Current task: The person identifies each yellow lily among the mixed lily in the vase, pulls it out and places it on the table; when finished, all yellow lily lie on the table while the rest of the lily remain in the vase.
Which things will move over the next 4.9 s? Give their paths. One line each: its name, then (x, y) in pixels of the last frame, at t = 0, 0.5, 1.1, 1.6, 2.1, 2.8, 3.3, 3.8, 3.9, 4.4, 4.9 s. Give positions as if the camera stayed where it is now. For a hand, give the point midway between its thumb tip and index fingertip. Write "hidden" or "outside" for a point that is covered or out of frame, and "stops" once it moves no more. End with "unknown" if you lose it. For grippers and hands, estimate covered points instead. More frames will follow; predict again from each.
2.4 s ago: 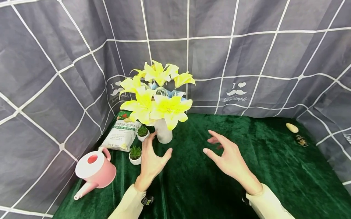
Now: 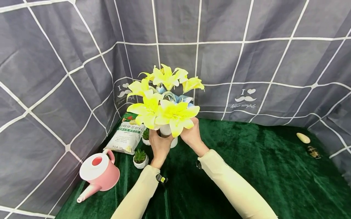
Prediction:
yellow artificial lily: (178, 114) (182, 112) (196, 109) (213, 110) (245, 110) (296, 113) (290, 125) (284, 133) (283, 134) (282, 138) (284, 137)
right hand: (177, 117) (183, 115) (188, 110) (195, 111) (218, 112) (276, 124) (290, 138) (285, 144) (285, 146) (285, 150) (284, 149)

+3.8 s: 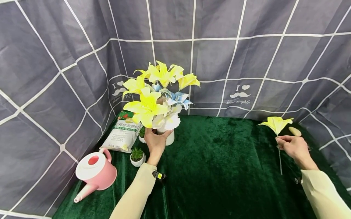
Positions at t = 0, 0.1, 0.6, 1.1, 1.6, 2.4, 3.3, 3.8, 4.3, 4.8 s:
yellow artificial lily: (188, 80) (188, 80) (188, 80) (188, 80) (188, 80) (188, 80) (188, 81) (190, 81) (195, 73) (196, 72)
right hand: (278, 138) (278, 140) (278, 144) (277, 143) (283, 135) (219, 108) (180, 91) (180, 91) (186, 86) (186, 86)

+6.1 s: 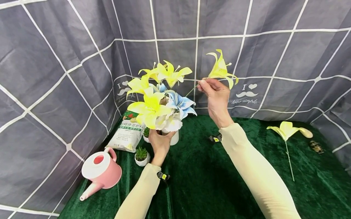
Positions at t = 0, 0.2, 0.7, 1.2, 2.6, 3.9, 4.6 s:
yellow artificial lily: (219, 69) (225, 68) (241, 66) (263, 68) (285, 95) (259, 122) (257, 122)
right hand: (203, 80) (207, 80) (221, 76) (239, 77) (280, 109) (259, 133) (264, 135)

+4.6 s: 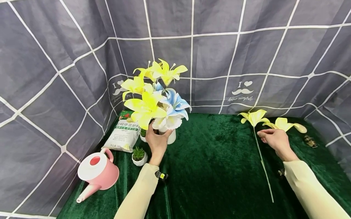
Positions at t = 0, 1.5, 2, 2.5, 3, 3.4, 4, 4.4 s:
yellow artificial lily: (168, 73) (168, 73) (170, 73) (170, 73) (172, 72) (179, 70) (189, 63) (198, 59)
right hand: (260, 132) (182, 87) (168, 89) (167, 91) (170, 91) (173, 88) (180, 82) (186, 78)

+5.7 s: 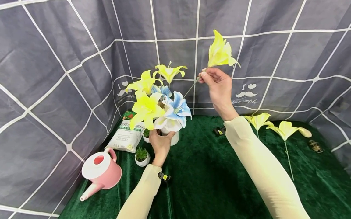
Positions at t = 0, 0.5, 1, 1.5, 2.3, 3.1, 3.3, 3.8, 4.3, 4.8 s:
yellow artificial lily: (219, 53) (239, 49) (287, 45) (327, 43) (248, 100) (235, 119) (235, 120) (235, 120) (239, 121) (240, 121)
right hand: (203, 73) (220, 68) (255, 62) (287, 66) (246, 114) (237, 130) (237, 131) (236, 132) (243, 128) (233, 109)

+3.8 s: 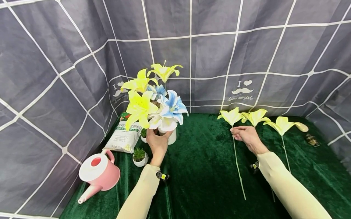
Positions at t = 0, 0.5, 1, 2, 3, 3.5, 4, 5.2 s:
yellow artificial lily: (165, 73) (165, 73) (165, 73) (165, 73) (163, 73) (169, 70) (181, 61) (209, 45)
right hand: (233, 129) (240, 125) (229, 107) (172, 86) (168, 97) (170, 95) (176, 87) (192, 73)

